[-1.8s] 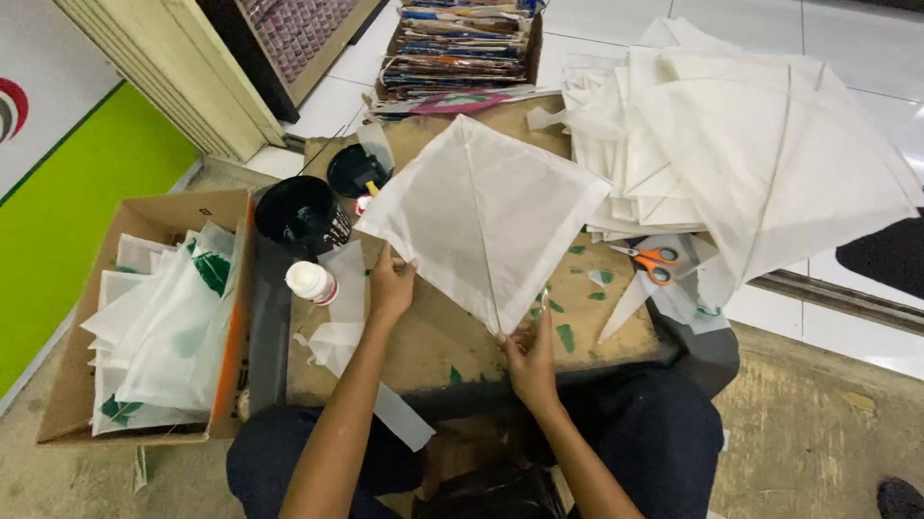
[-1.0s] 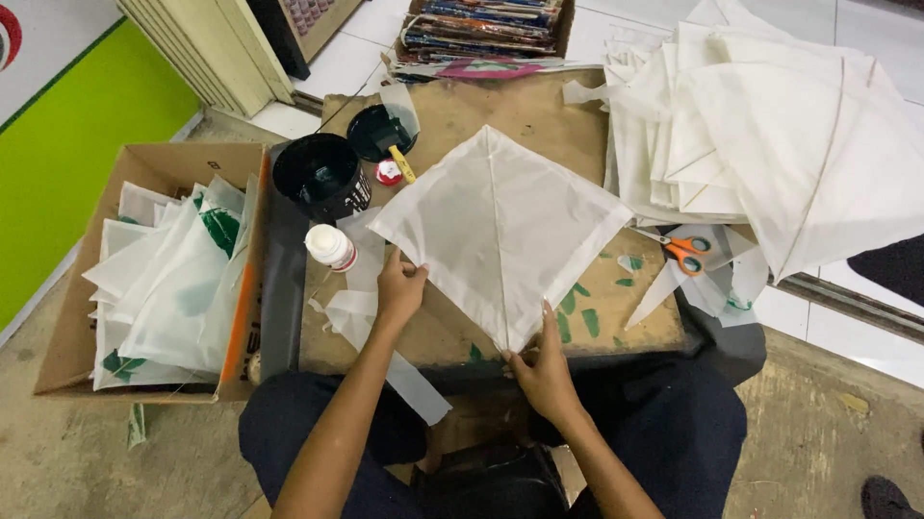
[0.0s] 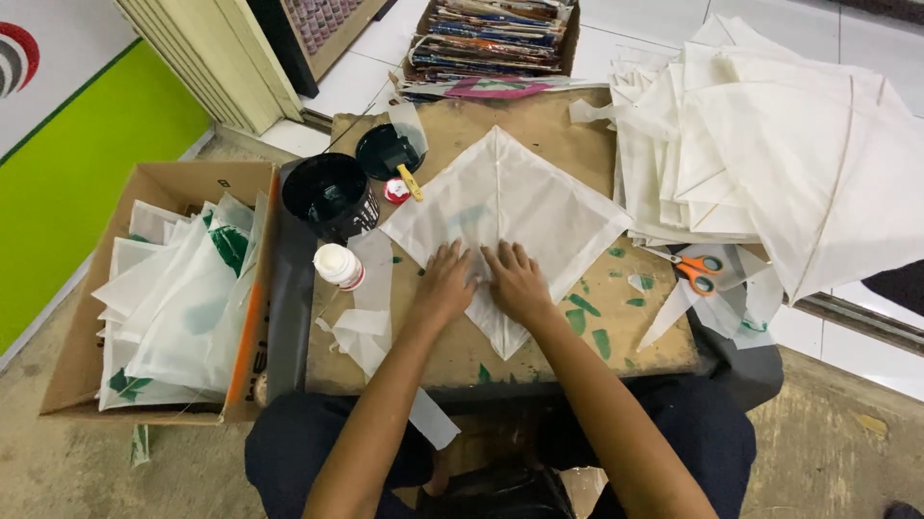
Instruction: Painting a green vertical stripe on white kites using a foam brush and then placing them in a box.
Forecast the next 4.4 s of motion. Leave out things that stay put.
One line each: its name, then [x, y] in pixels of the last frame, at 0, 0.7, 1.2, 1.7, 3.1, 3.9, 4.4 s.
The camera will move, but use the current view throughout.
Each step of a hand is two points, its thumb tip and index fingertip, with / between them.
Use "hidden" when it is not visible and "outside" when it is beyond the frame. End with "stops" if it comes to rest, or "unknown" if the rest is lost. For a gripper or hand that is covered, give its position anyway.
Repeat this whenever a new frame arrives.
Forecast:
left hand: [478, 278]/[470, 251] [472, 281]/[465, 251] [453, 287]/[445, 256] [427, 255]/[421, 237] [438, 260]/[430, 249] [432, 259]/[421, 243] [433, 257]/[424, 238]
right hand: [489, 286]/[483, 248] [506, 282]/[506, 244] [507, 276]/[510, 242] [483, 246]/[493, 215] [425, 181]/[429, 150] [427, 163]/[419, 124] [436, 166]/[409, 144]

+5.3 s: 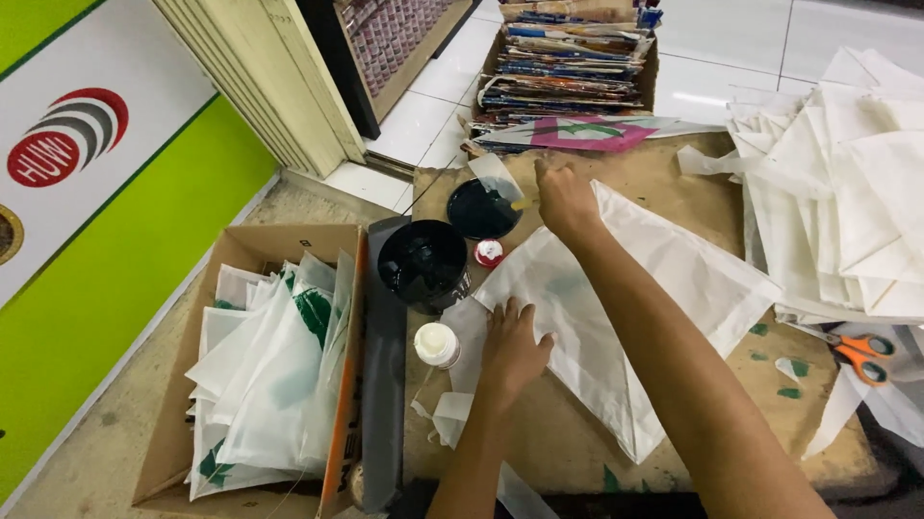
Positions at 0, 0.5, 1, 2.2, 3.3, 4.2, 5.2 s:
white diamond kite: [618, 306] [618, 306] [616, 309] [611, 311] [630, 351] stops
foam brush with yellow handle: [520, 205] [570, 192] [677, 225] [697, 247] [737, 257] [683, 245] [695, 241]
left hand: [550, 335]/[529, 308] [575, 342]/[565, 311] [606, 383]/[579, 342] [641, 433]/[651, 396] [679, 458]/[664, 403] [588, 346]/[553, 294] [574, 335]/[545, 295]
right hand: [545, 197]/[536, 167] [597, 226]/[614, 206] [691, 256]/[693, 244] [702, 276]/[706, 254] [741, 286]/[744, 250] [703, 274]/[714, 240] [698, 274]/[698, 254]

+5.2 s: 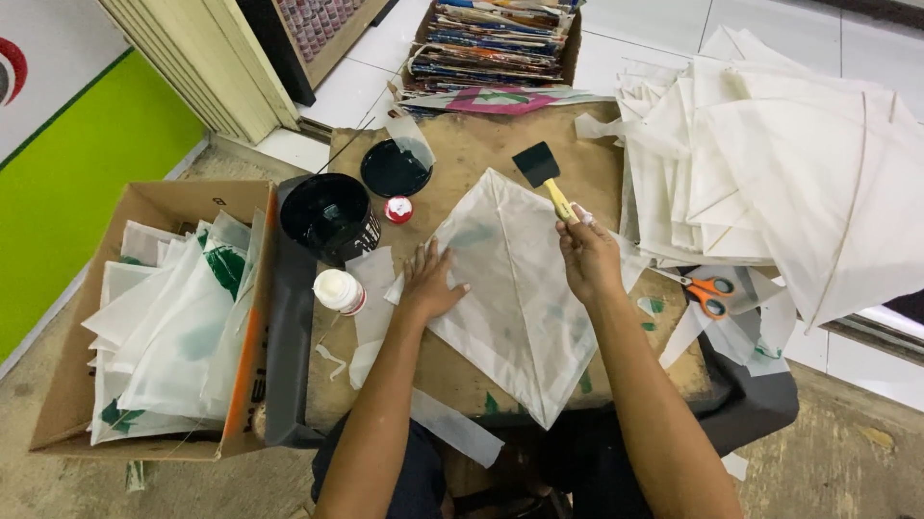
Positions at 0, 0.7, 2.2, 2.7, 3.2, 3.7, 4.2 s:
foam brush with yellow handle: [553, 187] [543, 197] [497, 196] stops
left hand: [470, 283]/[449, 249] [468, 284]/[448, 248] [490, 295]/[457, 249] stops
right hand: [568, 222]/[572, 206] [577, 212]/[572, 199] [503, 213]/[495, 204] [503, 210]/[493, 200] [504, 207]/[493, 197] [505, 209]/[497, 200] [506, 208]/[511, 208]

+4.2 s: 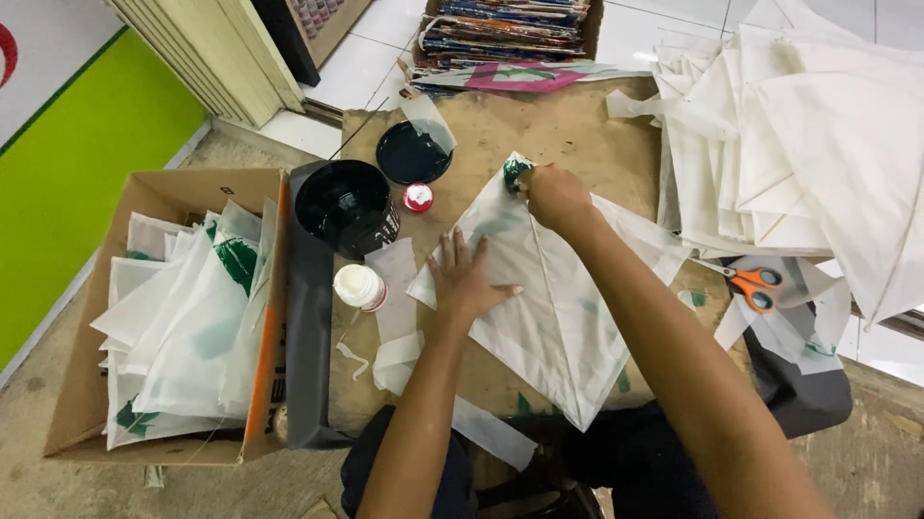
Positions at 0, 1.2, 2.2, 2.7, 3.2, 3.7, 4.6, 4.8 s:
foam brush with yellow handle: [524, 179] [537, 236] [555, 301] [553, 302] [565, 360] [593, 468] [569, 355] [578, 416]
left hand: [518, 290]/[483, 238] [507, 269]/[484, 238] [504, 266]/[478, 227] [527, 314]/[527, 288] stops
right hand: [534, 194]/[539, 194] [554, 249]/[543, 250] [560, 321]/[553, 312] [565, 323]/[555, 311] [582, 390]/[565, 382] [602, 508]/[586, 481] [584, 378]/[572, 370] [599, 435]/[587, 435]

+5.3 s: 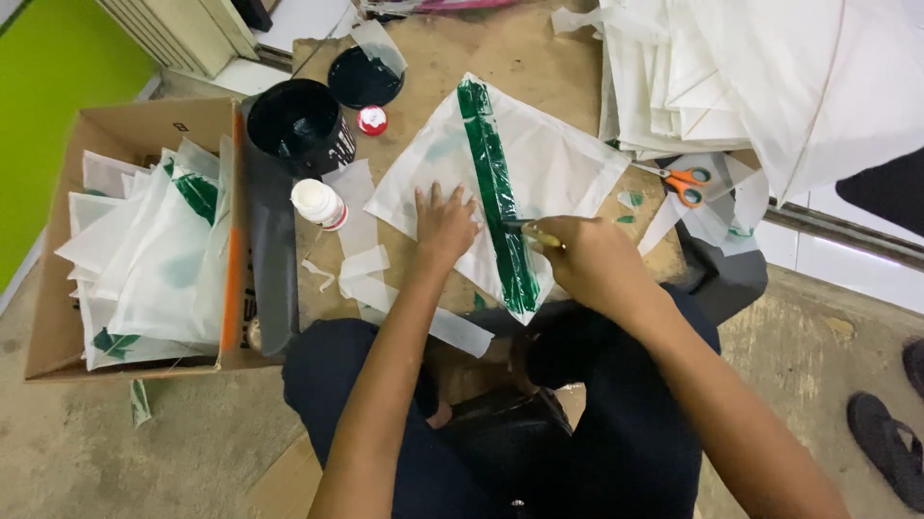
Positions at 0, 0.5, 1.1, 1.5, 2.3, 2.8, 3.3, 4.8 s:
foam brush with yellow handle: [531, 231] [511, 159] [482, 132] [490, 101] [484, 119] [495, 113] [489, 86] [494, 142]
left hand: [478, 223]/[477, 201] [463, 186]/[462, 175] [456, 180]/[438, 153] stops
right hand: [549, 250]/[535, 230] [520, 173]/[510, 157] [490, 143]/[482, 132] [497, 110]/[487, 97] [497, 134]/[480, 125] [498, 116]/[496, 107] [490, 93]/[489, 80] [506, 155]/[496, 142]

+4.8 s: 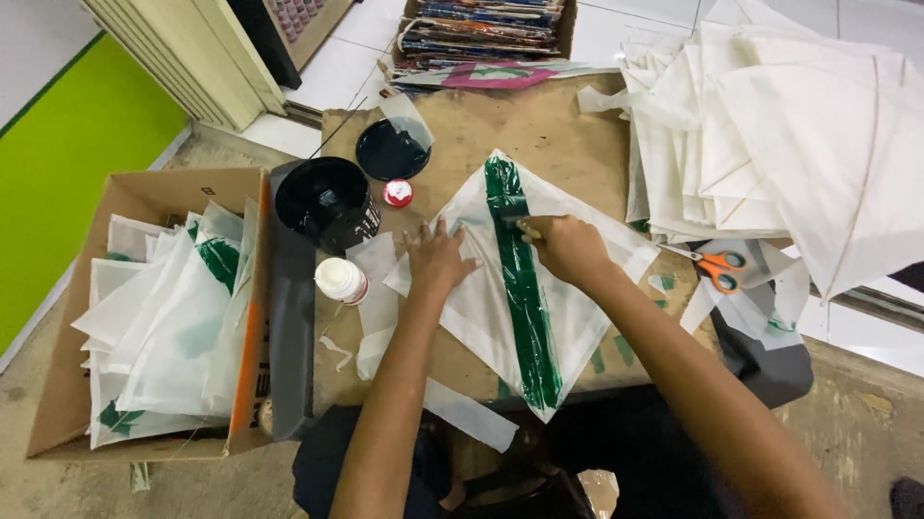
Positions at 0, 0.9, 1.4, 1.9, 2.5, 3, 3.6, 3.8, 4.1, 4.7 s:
white diamond kite: [520, 271] [520, 271] [520, 271] [511, 299] [535, 278] [458, 280] [27, 286] outside outside [47, 374]
foam brush with yellow handle: [521, 223] [425, 146] [405, 170] stops
left hand: [477, 261]/[463, 227] [397, 175]/[403, 169] [387, 202]/[388, 191] [439, 267]/[438, 246] [425, 251]/[398, 209] [322, 207]/[326, 215] outside/[16, 344] outside outside outside
right hand: [534, 238]/[523, 225] [437, 157]/[435, 137] [476, 193]/[470, 150] [579, 238]/[573, 197] [605, 188]/[616, 140] [563, 183]/[583, 145] [190, 342]/[165, 318] [90, 335]/[63, 305] [92, 321]/[79, 292] [167, 311]/[160, 289]

